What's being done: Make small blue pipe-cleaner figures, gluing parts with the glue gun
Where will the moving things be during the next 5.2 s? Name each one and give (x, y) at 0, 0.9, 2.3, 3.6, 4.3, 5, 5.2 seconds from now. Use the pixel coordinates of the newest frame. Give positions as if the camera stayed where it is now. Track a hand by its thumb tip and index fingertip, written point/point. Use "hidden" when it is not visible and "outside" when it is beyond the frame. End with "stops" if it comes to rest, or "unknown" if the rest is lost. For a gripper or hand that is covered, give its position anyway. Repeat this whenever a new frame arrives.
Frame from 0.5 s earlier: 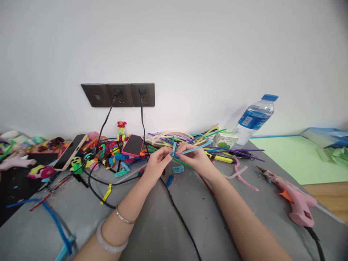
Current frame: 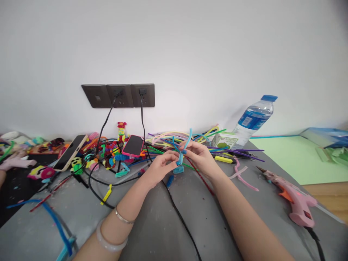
long light-blue pipe cleaner: (185, 148) (182, 148) (181, 152) (178, 154) (181, 156) (181, 154) (182, 151)
left hand: (182, 161)/(180, 166) (178, 162)/(176, 170) (171, 151)/(167, 150) (171, 151)/(167, 149) (179, 158)/(170, 156) (182, 163)/(180, 162) (180, 158)/(179, 158)
right hand: (182, 150)/(180, 149) (180, 150)/(179, 149) (178, 152)/(178, 153) (174, 154)/(176, 154) (185, 150)/(185, 149) (181, 151)/(182, 153) (181, 150)/(179, 152)

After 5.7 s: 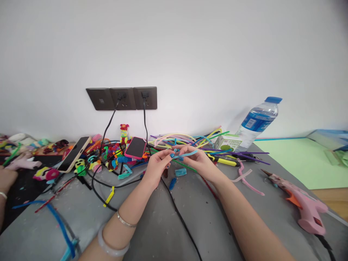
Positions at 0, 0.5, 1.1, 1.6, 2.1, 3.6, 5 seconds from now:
long light-blue pipe cleaner: (181, 155) (180, 154) (181, 154) (180, 154) (181, 154) (180, 153) (171, 155)
left hand: (175, 155)/(175, 153) (179, 157)/(175, 157) (181, 159)/(178, 158) (180, 161)/(177, 159) (182, 161)/(179, 161) (175, 158)/(174, 156) (169, 151)/(166, 149)
right hand: (180, 157)/(180, 157) (179, 158)/(179, 158) (180, 155)/(181, 155) (181, 152)/(182, 152) (182, 152)/(184, 153) (180, 152)/(180, 154) (179, 158)/(172, 158)

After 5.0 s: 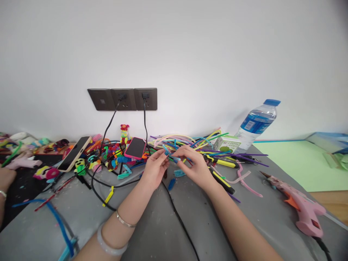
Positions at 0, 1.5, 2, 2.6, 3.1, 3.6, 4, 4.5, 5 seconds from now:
long light-blue pipe cleaner: (171, 156) (181, 161) (137, 141) (152, 145) (171, 157) (171, 155) (174, 156) (179, 167) (179, 165)
left hand: (168, 152)/(166, 150) (179, 162)/(181, 161) (140, 137)/(136, 138) (153, 142)/(148, 143) (170, 151)/(167, 151) (171, 153)/(167, 152) (175, 155)/(170, 155) (183, 171)/(180, 170) (181, 169)/(180, 167)
right hand: (178, 159)/(172, 159) (176, 163)/(165, 155) (179, 159)/(168, 158) (182, 154)/(177, 147) (176, 159)/(175, 159) (178, 157)/(177, 157) (182, 156)/(179, 157) (182, 165)/(180, 165) (178, 163)/(175, 162)

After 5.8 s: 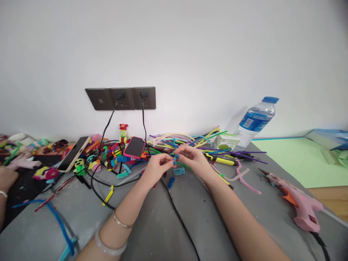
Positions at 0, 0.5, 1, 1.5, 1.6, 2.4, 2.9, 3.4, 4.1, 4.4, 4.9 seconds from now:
long light-blue pipe cleaner: (176, 159) (175, 158) (175, 159) (176, 158) (176, 158) (178, 156) (174, 156) (178, 149) (176, 151) (177, 153) (177, 154)
small folded light-blue pipe-cleaner piece: (179, 172) (179, 172) (179, 172) (179, 172) (179, 172) (179, 172) (179, 172) (179, 171) (174, 157) (173, 155) (172, 154)
left hand: (178, 162)/(176, 162) (179, 161)/(175, 161) (178, 159)/(180, 162) (179, 159)/(179, 161) (178, 158)/(179, 161) (177, 159)/(174, 169) (173, 154)/(171, 155) (178, 173)/(179, 164) (175, 156)/(173, 153) (176, 157)/(173, 151) (174, 155)/(171, 151)
right hand: (175, 155)/(175, 154) (176, 156)/(176, 155) (177, 155)/(177, 153) (175, 154)/(177, 158) (175, 154)/(177, 158) (179, 152)/(180, 158) (175, 158)/(176, 158) (180, 152)/(182, 153) (179, 153)/(180, 155) stops

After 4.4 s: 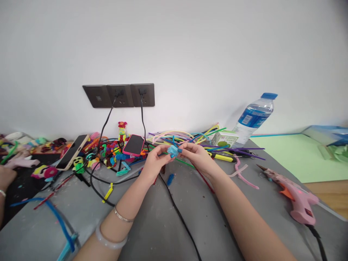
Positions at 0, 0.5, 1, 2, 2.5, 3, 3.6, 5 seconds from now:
long light-blue pipe cleaner: (176, 149) (176, 151) (176, 153) (181, 150) (177, 154) (172, 156) (175, 154) (183, 149)
small folded light-blue pipe-cleaner piece: (172, 152) (172, 151) (172, 151) (175, 159) (170, 167) stops
left hand: (176, 154)/(172, 148) (173, 152)/(170, 148) (174, 152)/(172, 150) (178, 160)/(178, 154) (176, 156)/(174, 157) (171, 150)/(169, 149) (178, 157)/(175, 157) (172, 150)/(169, 151)
right hand: (178, 150)/(179, 152) (176, 152)/(178, 154) (176, 154)/(177, 157) (182, 145)/(183, 145) (177, 150)/(176, 148) (173, 159)/(174, 158) (176, 150)/(179, 153) (192, 137)/(193, 140)

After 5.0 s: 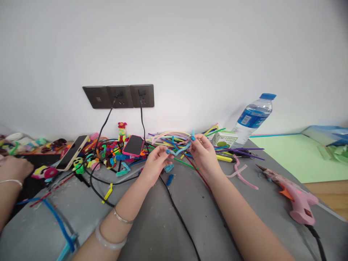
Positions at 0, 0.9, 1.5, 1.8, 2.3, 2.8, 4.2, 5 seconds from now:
left hand: (172, 151)/(168, 152) (169, 149)/(165, 148) (172, 151)/(167, 150) (175, 153)/(170, 153) (179, 158)/(175, 158) (174, 154)/(171, 154) (179, 160)/(178, 161) (172, 160)/(175, 164)
right hand: (191, 138)/(192, 141) (177, 148)/(177, 147) (177, 149)/(177, 146) (180, 147)/(181, 148) (178, 149)/(179, 148) stops

